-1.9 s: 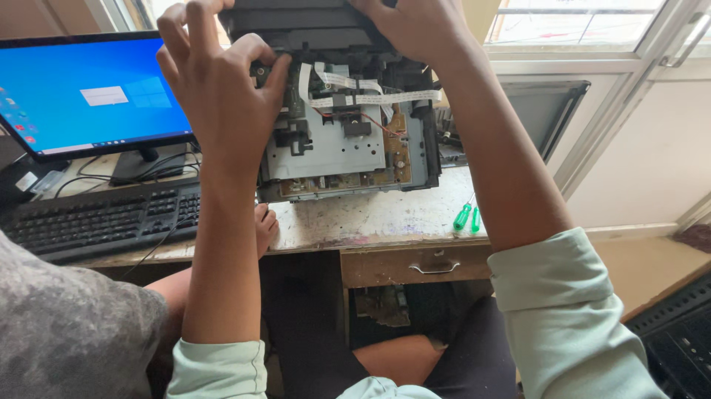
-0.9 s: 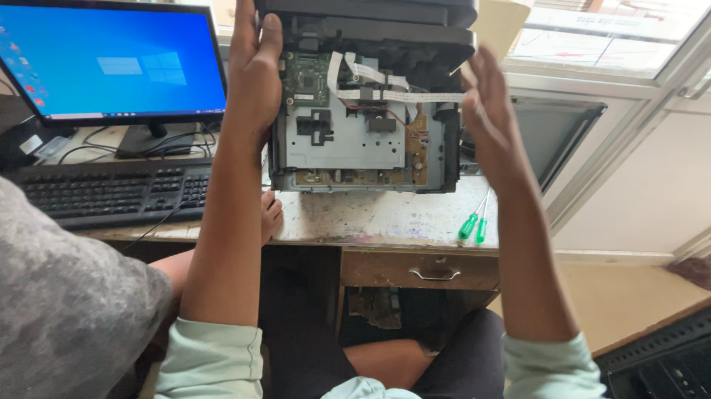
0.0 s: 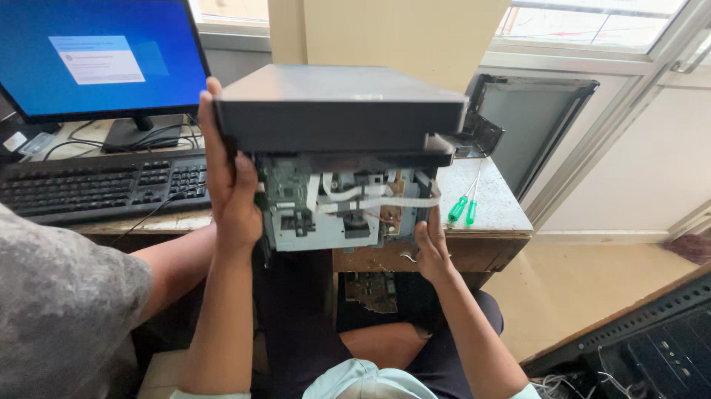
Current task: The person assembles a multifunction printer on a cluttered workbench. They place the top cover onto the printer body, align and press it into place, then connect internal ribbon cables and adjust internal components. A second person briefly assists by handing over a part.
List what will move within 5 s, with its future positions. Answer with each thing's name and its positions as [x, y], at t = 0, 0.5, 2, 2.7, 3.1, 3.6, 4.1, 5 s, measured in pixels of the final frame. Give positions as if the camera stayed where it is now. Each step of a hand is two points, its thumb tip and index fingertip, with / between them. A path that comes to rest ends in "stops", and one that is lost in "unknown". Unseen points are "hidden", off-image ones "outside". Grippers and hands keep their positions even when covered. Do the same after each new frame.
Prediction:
black multifunction printer: [342, 150] [355, 156] [334, 157] [358, 162] [363, 157] [365, 151] [345, 158] [333, 150]
left hand: [244, 153]/[205, 94] [288, 214]/[257, 174] [290, 253]/[284, 215] [283, 251]/[279, 215] [270, 253]/[283, 216] [276, 248]/[257, 194] [304, 217]/[278, 176] [343, 195]/[295, 156]
right hand: [416, 228]/[423, 199] [421, 231]/[430, 214] [445, 209]/[446, 199] [471, 182]/[459, 191] [467, 177]/[444, 157] [471, 187]/[451, 171] [455, 201]/[439, 189] [422, 153]/[404, 153]

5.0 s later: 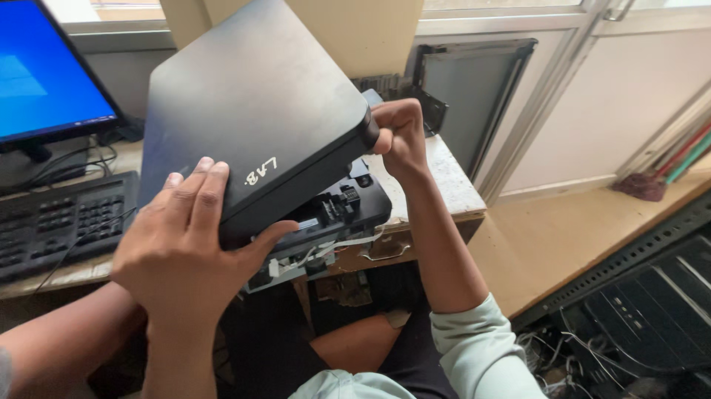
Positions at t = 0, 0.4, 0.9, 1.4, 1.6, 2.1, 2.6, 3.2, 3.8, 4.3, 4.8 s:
black multifunction printer: [272, 155] [278, 141] [274, 135] [281, 123] [273, 123] [268, 140] [257, 134] [265, 135] [258, 135] [256, 141] [262, 140]
black plastic hinge support: hidden hidden hidden hidden hidden [447, 86] [369, 167] [339, 178] [383, 162] [378, 168] [381, 170]
left hand: [290, 215]/[215, 175] [277, 175]/[195, 151] [275, 192]/[200, 167] [283, 178]/[205, 159] [279, 178]/[200, 159] [277, 184]/[201, 164] [279, 183]/[198, 166] [282, 186]/[192, 165] [274, 183]/[183, 163] [275, 181]/[188, 163] [277, 180]/[191, 164]
right hand: [386, 150]/[368, 142] [389, 62]/[367, 77] [425, 112]/[429, 98] [418, 104]/[426, 94] [426, 96]/[434, 86] [432, 116]/[451, 66] [363, 192]/[355, 140] [345, 203]/[322, 145] [379, 188]/[372, 138] [372, 200]/[362, 155] [380, 197]/[375, 148]

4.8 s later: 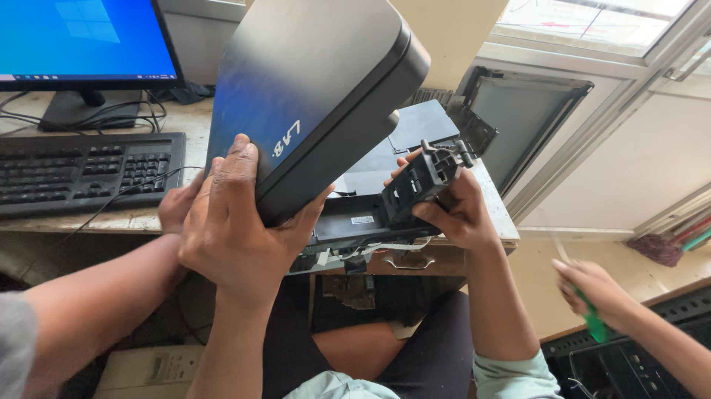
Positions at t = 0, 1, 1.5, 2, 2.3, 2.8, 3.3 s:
black multifunction printer: [322, 139] [343, 132] [340, 130] [340, 128] [344, 127] [349, 130] [337, 128]
black plastic hinge support: [418, 184] [420, 178] [382, 188] [388, 181] [387, 176] [389, 189] [391, 173]
left hand: [329, 179]/[252, 151] [338, 179]/[264, 143] [338, 179]/[266, 145] [340, 182]/[265, 148] [334, 183]/[261, 146] [343, 186]/[274, 151] [336, 183]/[264, 147]
right hand: [414, 210]/[415, 163] [421, 203]/[416, 158] [385, 210]/[377, 166] [384, 211]/[374, 172] [384, 208]/[391, 147] [386, 209]/[398, 150] [387, 197]/[396, 145]

